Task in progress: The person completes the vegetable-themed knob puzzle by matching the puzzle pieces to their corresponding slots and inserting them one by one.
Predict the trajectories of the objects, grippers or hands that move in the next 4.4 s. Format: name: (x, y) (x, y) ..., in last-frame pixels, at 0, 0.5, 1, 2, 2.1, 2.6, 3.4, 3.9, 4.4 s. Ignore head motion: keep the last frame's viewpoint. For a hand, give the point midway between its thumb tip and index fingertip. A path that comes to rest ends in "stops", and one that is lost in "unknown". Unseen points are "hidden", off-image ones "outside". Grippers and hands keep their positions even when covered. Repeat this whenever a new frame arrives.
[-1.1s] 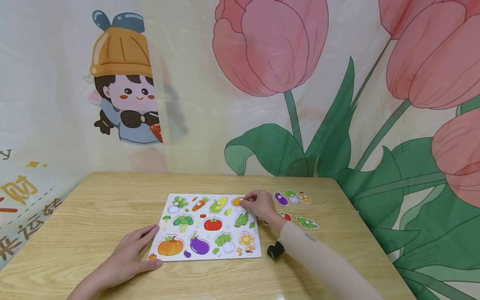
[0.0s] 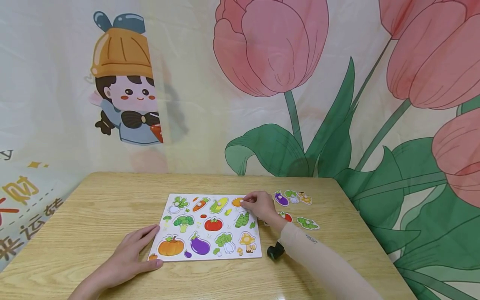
green broccoli puzzle piece: (267, 222) (267, 222) (267, 222) (267, 222) (267, 222) (267, 222) (266, 217) (267, 218) (256, 214)
right hand: (230, 200) (230, 201) (231, 201) (254, 210) (255, 210) (255, 208) (255, 213) (256, 213) (246, 209)

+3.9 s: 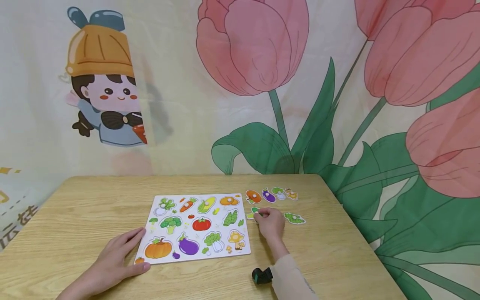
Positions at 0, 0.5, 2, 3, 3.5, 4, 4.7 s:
green broccoli puzzle piece: (255, 215) (244, 212) (172, 223) (169, 225) stops
right hand: (244, 211) (234, 208) (166, 219) (160, 221) stops

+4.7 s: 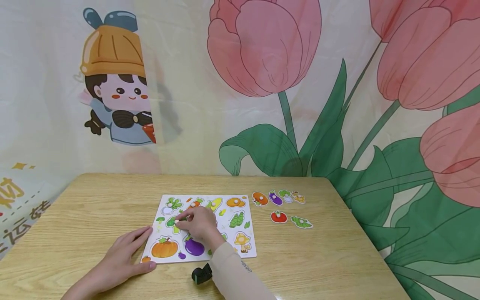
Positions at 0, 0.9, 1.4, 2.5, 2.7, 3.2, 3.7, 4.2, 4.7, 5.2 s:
red tomato puzzle piece: (278, 217) (278, 217) (278, 217) (278, 217) (278, 217) (278, 217) (273, 218) (245, 219) (218, 222) (207, 225)
right hand: (166, 220) (167, 218) (189, 199) (265, 210) (264, 213) (264, 215) (259, 213) (233, 215) (207, 219) (196, 221)

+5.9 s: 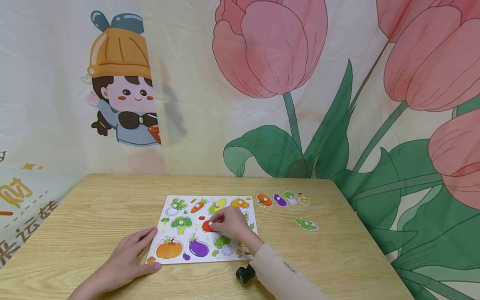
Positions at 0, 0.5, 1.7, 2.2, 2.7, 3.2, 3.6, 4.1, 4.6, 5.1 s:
green pea pod puzzle piece: (306, 224) (306, 224) (306, 224) (306, 224) (306, 224) (303, 223) (303, 223) (303, 223) (297, 223) (268, 218)
right hand: (199, 222) (199, 223) (234, 201) (276, 208) (293, 215) (295, 219) (294, 220) (293, 221) (287, 219) (257, 215)

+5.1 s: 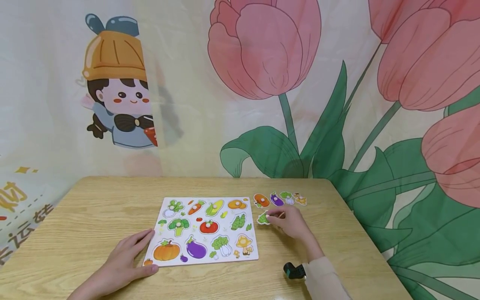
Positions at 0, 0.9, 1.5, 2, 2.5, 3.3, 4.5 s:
green pea pod puzzle piece: (265, 218) (238, 222) stops
right hand: (254, 216) (227, 218) (226, 218) (226, 218) (226, 218) (236, 216) (250, 198)

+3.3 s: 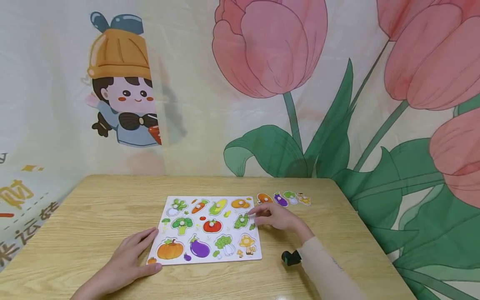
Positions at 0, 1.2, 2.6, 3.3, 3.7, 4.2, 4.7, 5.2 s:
orange pumpkin puzzle piece: (265, 198) (266, 199) (245, 210) (205, 228) (188, 240) (173, 247) (170, 249) (167, 249)
right hand: (239, 216) (254, 198) (233, 207) (195, 225) (179, 234) (165, 241) (162, 242) (160, 244)

